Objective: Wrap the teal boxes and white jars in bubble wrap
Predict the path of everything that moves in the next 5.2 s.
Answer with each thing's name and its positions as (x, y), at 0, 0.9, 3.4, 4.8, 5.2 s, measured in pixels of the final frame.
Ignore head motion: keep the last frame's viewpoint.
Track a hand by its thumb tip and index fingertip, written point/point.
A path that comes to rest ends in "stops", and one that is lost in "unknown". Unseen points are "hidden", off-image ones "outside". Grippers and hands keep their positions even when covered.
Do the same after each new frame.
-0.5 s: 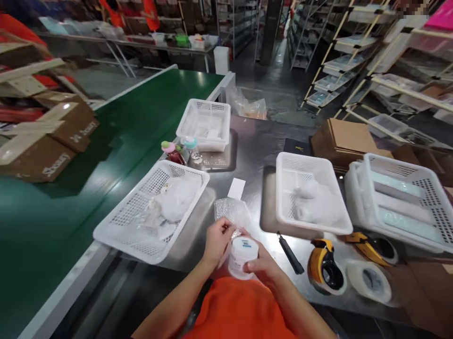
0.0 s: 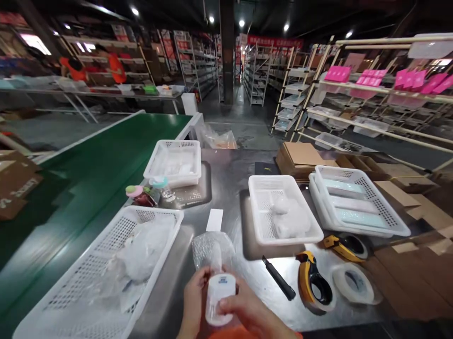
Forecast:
white jar: (220, 299) (231, 281) hidden hidden hidden
bubble wrap pouch: (213, 251) (213, 251) (210, 244) (229, 265) (226, 260)
left hand: (218, 278)/(218, 276) (221, 281)/(222, 284) (207, 240)/(202, 249) (225, 274)/(223, 268) (217, 266)/(213, 271)
right hand: (218, 309)/(214, 279) (223, 283)/(229, 263) unknown

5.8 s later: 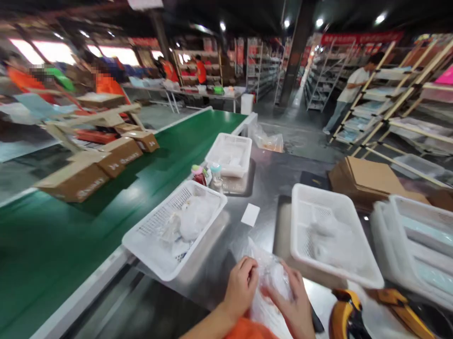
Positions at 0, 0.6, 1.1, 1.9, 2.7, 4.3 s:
white jar: (275, 285) (280, 297) (278, 308) (291, 298) (286, 295) (270, 304)
bubble wrap pouch: (265, 278) (274, 303) (275, 310) (293, 292) (279, 290) (262, 301)
left hand: (253, 278)/(260, 280) (261, 295)/(263, 299) unknown
right hand: (274, 295)/(283, 271) (275, 297)/(279, 286) (280, 293)/(285, 284) (289, 300)/(285, 301) (296, 300)/(295, 288) (262, 300)/(261, 291)

